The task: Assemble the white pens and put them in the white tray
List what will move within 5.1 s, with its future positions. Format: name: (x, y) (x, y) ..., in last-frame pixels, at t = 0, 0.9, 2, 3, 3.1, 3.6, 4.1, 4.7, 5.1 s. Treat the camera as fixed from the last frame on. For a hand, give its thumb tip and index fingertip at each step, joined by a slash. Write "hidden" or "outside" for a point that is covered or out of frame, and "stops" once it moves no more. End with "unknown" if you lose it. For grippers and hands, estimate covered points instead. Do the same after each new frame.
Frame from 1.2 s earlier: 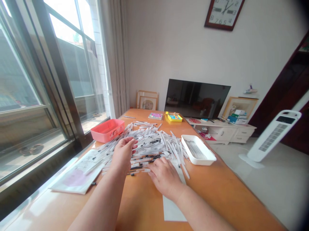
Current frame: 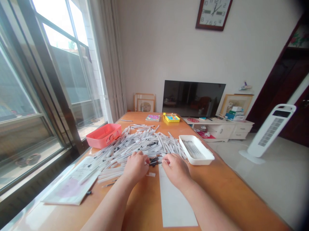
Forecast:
thin black ink refill: (159, 162) (158, 156) (170, 149) (171, 149) (171, 149) (167, 145) (164, 149) (167, 146) (172, 151)
left hand: (145, 164)/(148, 164) (155, 158)/(156, 159) (139, 159)/(141, 158) (144, 158)/(146, 157) (144, 157)/(145, 156) (158, 156)/(156, 158) (156, 152)/(156, 150) (153, 154)/(156, 150) (155, 158)/(157, 156)
right hand: (166, 161)/(164, 163) (162, 156)/(161, 158) (181, 148)/(181, 152) (180, 148)/(180, 153) (180, 147)/(180, 153) (179, 146)/(178, 149) (173, 148)/(173, 152) (182, 146)/(182, 149) (184, 147)/(184, 151)

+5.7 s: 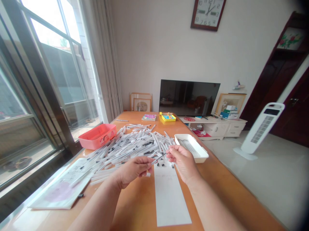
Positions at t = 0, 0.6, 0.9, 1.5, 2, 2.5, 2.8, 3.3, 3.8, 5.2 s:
small pen tip: hidden hidden hidden (157, 163) (157, 158) (157, 156) (157, 156) (156, 157) (156, 158) hidden
left hand: (154, 165)/(158, 164) (155, 162)/(155, 166) (154, 161)/(154, 165) (150, 160)/(150, 163) (150, 160)/(150, 164) (152, 161)/(154, 164) (152, 161)/(154, 165) (153, 161)/(154, 165) (153, 163)/(154, 166) (155, 169)/(156, 169)
right hand: (171, 148)/(170, 148) (161, 158)/(157, 158) (163, 157)/(159, 156) (161, 165)/(158, 165) (159, 160)/(159, 163) (161, 154)/(159, 155) (160, 154)/(159, 156) (159, 154)/(158, 158) (159, 156)/(158, 159) (161, 155)/(164, 166)

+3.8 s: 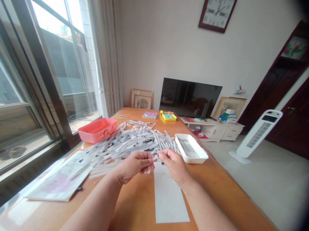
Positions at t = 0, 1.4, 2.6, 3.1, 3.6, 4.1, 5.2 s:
white pen barrel: (154, 159) (157, 161) (159, 160) (160, 160) (158, 160) (143, 151) (148, 154)
left hand: (155, 160)/(155, 164) (157, 166)/(157, 166) (157, 166)/(159, 165) (161, 163)/(160, 165) (158, 164)/(156, 168) (149, 150)/(145, 153) (144, 144)/(139, 148)
right hand: (161, 154)/(159, 157) (163, 153)/(166, 164) (165, 153)/(166, 162) (164, 155)/(169, 163) (167, 152)/(170, 161) (157, 162)/(157, 166) (153, 161)/(155, 162)

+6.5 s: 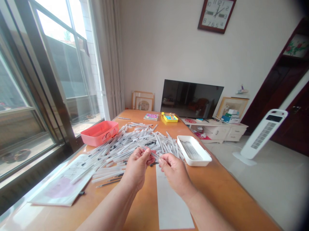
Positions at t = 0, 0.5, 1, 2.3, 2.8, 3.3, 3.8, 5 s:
white pen barrel: (154, 155) (156, 157) (182, 143) (196, 148) hidden hidden hidden hidden
left hand: (152, 149)/(149, 152) (151, 149)/(150, 152) (154, 150)/(152, 149) (152, 149)/(150, 152) (151, 149)/(149, 152) (151, 149)/(149, 152) (138, 144)/(137, 146) (139, 159)/(143, 158)
right hand: (161, 160)/(160, 164) (162, 159)/(160, 163) (182, 149)/(180, 152) (204, 146)/(200, 149) (190, 147)/(191, 161) (195, 145)/(191, 155) (191, 145)/(186, 149) (171, 160)/(169, 159)

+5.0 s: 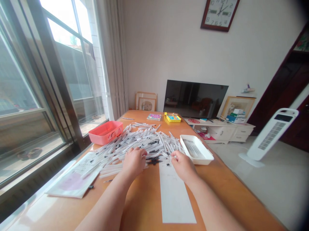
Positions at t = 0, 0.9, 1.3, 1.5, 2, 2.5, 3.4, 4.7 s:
thin black ink refill: hidden (161, 162) (162, 154) (167, 151) (171, 151) (171, 151) (171, 151) (171, 149)
left hand: (143, 157)/(146, 156) (147, 158)/(151, 157) (141, 152)/(144, 149) (140, 154)/(143, 152) (139, 162)/(144, 162) (139, 161)/(143, 161) (140, 160)/(143, 161) (143, 145)/(136, 141)
right hand: (173, 158)/(171, 158) (168, 160)/(167, 161) (171, 152)/(172, 155) (178, 148)/(177, 151) (182, 146)/(182, 151) (183, 146)/(183, 152) stops

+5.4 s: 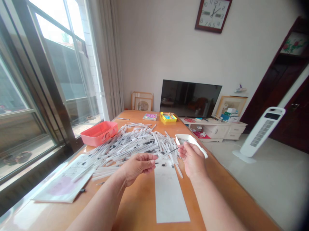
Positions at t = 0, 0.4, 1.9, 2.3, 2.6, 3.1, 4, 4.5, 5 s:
thin black ink refill: (170, 151) (164, 154) hidden hidden hidden hidden hidden hidden hidden
white pen barrel: (154, 160) (158, 161) (150, 155) (150, 156) (150, 157) (155, 164) (157, 162) (157, 161) (159, 163)
small pen tip: hidden hidden (164, 165) (164, 165) (164, 161) (166, 156) (163, 157) (162, 158) hidden
left hand: (156, 162)/(157, 160) (159, 163)/(159, 167) (151, 157)/(153, 157) (151, 158)/(153, 157) (152, 155)/(154, 158) (158, 160)/(160, 166) (159, 162)/(160, 168) (159, 163)/(160, 169) (161, 167)/(159, 170)
right hand: (185, 142)/(184, 145) (169, 148)/(168, 152) (171, 167)/(166, 166) (168, 167)/(166, 166) (167, 163)/(167, 164) (169, 156)/(169, 154) (165, 158)/(165, 156) (165, 159)/(164, 157) (163, 158)/(169, 165)

